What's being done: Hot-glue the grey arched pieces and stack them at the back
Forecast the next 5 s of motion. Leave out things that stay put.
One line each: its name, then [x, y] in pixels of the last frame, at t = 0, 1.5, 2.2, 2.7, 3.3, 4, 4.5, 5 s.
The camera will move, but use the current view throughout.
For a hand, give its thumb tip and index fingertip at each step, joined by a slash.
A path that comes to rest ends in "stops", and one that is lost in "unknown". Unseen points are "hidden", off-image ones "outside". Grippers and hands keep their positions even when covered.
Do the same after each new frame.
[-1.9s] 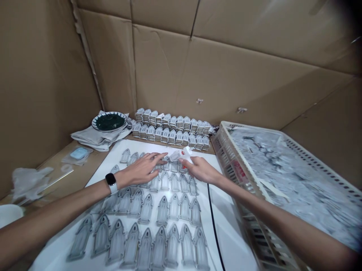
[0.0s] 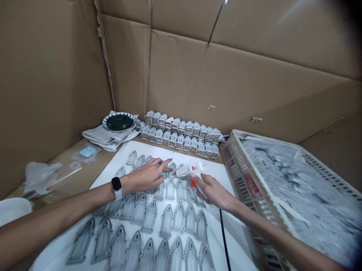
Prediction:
white hot glue gun with orange trigger: [191, 171] [202, 168] [198, 168] [194, 158] [203, 168] [200, 171] [206, 168] [213, 164]
left hand: [161, 176]/[172, 162] [162, 172]/[174, 164] [170, 176]/[182, 167] [170, 175]/[180, 165] [171, 174]/[182, 161] [171, 174]/[183, 160] [172, 171]/[181, 161] [173, 171]/[183, 159]
right hand: [190, 173]/[199, 187] [201, 171]/[207, 185] [196, 172]/[202, 182] [193, 164]/[201, 171] [201, 171]/[207, 185] [199, 175]/[202, 189] unknown

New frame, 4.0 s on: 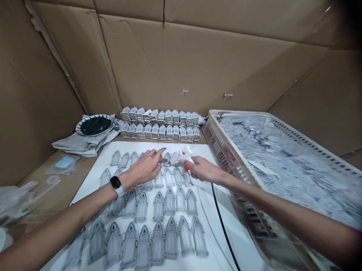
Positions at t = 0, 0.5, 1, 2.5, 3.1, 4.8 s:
white hot glue gun with orange trigger: [183, 156] [188, 151] [193, 146] [184, 145] [193, 156] hidden
left hand: [157, 165]/[166, 150] [157, 162]/[165, 151] [159, 161]/[167, 148] [169, 165]/[173, 150] [167, 164]/[175, 150] [167, 163]/[175, 154]

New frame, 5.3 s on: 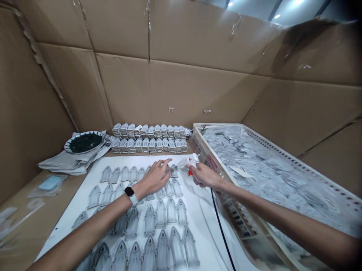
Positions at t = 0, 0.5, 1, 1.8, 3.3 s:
white hot glue gun with orange trigger: [188, 162] [184, 163] [177, 158] [193, 168] [180, 166]
right hand: [187, 164]/[195, 183] [185, 166]/[190, 172] [177, 166]/[183, 164] [192, 169]/[201, 183] [183, 173]/[192, 175]

